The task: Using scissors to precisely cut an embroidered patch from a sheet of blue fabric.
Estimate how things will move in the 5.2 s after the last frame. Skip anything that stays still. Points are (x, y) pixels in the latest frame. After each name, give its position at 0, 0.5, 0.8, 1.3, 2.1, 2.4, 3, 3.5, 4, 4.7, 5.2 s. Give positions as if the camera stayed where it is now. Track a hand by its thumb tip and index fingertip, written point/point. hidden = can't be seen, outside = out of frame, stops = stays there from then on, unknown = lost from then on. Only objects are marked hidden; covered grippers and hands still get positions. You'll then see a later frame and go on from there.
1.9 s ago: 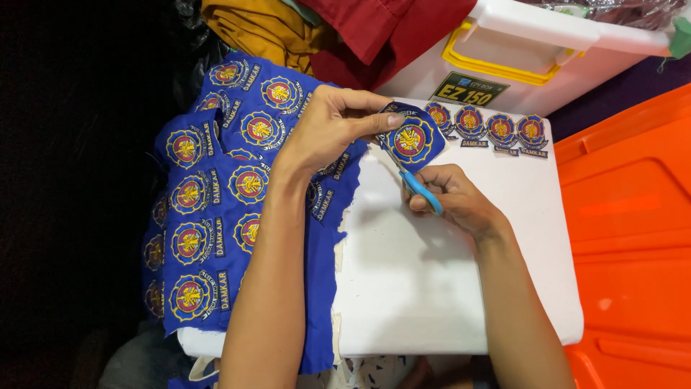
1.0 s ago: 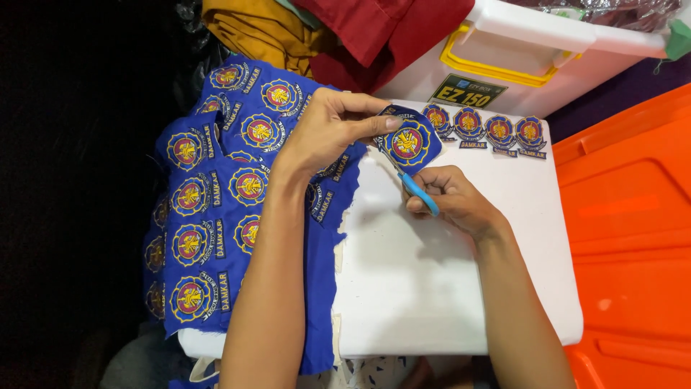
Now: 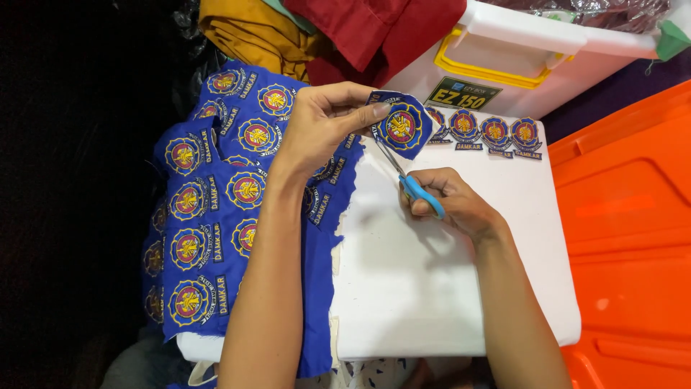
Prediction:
blue embroidered DAMKAR patch: (401, 124) (405, 113) (415, 116) (414, 110) (417, 110) (416, 113) (416, 112) (414, 112) (398, 95) (388, 85) (388, 86)
small blue-handled scissors: (405, 178) (412, 172) (414, 169) (411, 167) (412, 163) (411, 164) (410, 163) (409, 161) (404, 179) (416, 205) (444, 173)
left hand: (388, 111)/(388, 97) (394, 105)/(391, 90) (402, 108)/(397, 92) (400, 104)/(394, 87) (402, 103)/(395, 88) (402, 105)/(395, 90) (403, 106)/(395, 88) (400, 105)/(392, 88) (384, 89)/(378, 75) (375, 90)/(355, 58) (383, 103)/(369, 64)
right hand: (409, 208)/(414, 207) (411, 201)/(428, 199) (410, 195)/(426, 197) (407, 197)/(423, 200) (406, 192)/(420, 193) (403, 192)/(418, 195) (402, 193)/(418, 196) (404, 190)/(420, 195) (408, 208)/(422, 206) (443, 229)/(433, 196) (433, 197)/(456, 185)

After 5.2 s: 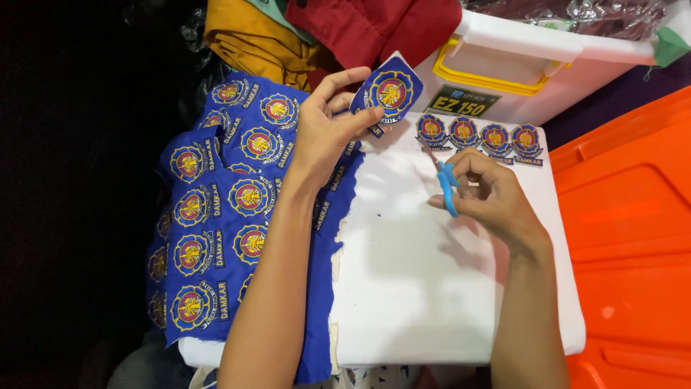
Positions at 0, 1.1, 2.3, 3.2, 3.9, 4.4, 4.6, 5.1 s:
blue embroidered DAMKAR patch: (388, 94) (396, 128) (400, 135) stops
small blue-handled scissors: (444, 179) (429, 168) (433, 174) stops
left hand: (382, 111)/(369, 74) (419, 135)/(408, 116) (417, 139)/(405, 126) (418, 137)/(406, 125) (420, 136)/(408, 123) (423, 139)/(413, 124) stops
right hand: (433, 203)/(457, 191) (431, 187)/(422, 200) (435, 195)/(423, 202) (433, 193)/(426, 200) (427, 190)/(427, 197) stops

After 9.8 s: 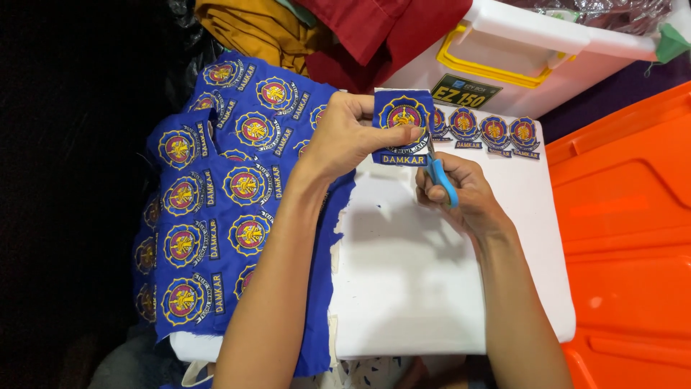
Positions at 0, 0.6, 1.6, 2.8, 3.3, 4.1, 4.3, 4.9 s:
left hand: (420, 135)/(415, 119) (422, 137)/(417, 120) (435, 136)/(425, 120) (426, 135)/(417, 124) (425, 131)/(415, 124) (425, 125)/(417, 116) stops
right hand: (426, 189)/(435, 188) (425, 188)/(435, 187) (441, 185)/(429, 190) (434, 190)/(430, 188) (438, 187)/(426, 189) (428, 176)/(425, 188) stops

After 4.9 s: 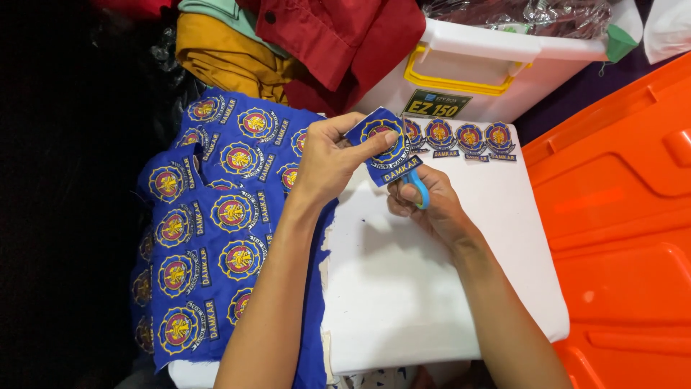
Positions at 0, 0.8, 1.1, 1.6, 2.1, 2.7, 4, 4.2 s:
blue embroidered DAMKAR patch: (383, 145) (381, 147) (379, 149) (376, 148) (373, 151) (376, 149) (366, 159) (366, 158)
left hand: (398, 138)/(390, 129) (394, 140)/(389, 131) (393, 144)/(386, 135) (392, 144)/(385, 135) (391, 147)/(384, 140) (392, 144)/(383, 136) (384, 156)/(378, 148) (383, 155)/(377, 148)
right hand: (400, 185)/(405, 193) (400, 187)/(403, 186) (399, 188)/(401, 183) (394, 188)/(398, 183) (395, 194)/(403, 189) (394, 192)/(409, 190) (393, 203)/(412, 201) (394, 202)/(412, 200)

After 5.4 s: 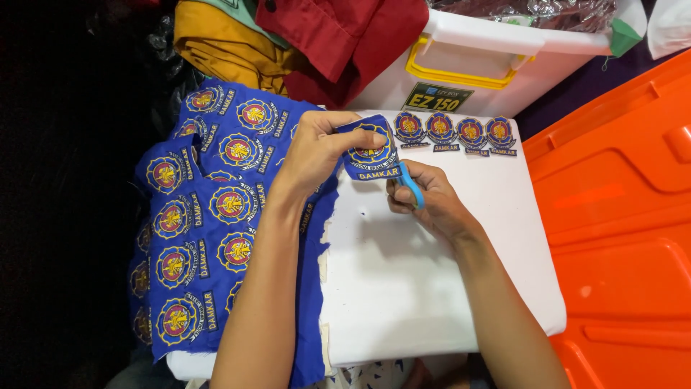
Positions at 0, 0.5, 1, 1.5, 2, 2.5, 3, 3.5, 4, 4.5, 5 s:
left hand: (383, 142)/(379, 140) (384, 140)/(380, 138) (385, 139)/(382, 138) (386, 143)/(383, 139) (385, 141)/(382, 138) (386, 139)/(383, 137) (390, 137)/(385, 132) (395, 129)/(388, 122) stops
right hand: (392, 191)/(399, 191) (393, 190)/(398, 190) (390, 186)/(389, 185) (392, 191)/(398, 190) (390, 188)/(393, 187) (390, 187)/(386, 183) (390, 181)/(388, 180) (393, 181)/(389, 178) (393, 177)/(386, 172) stops

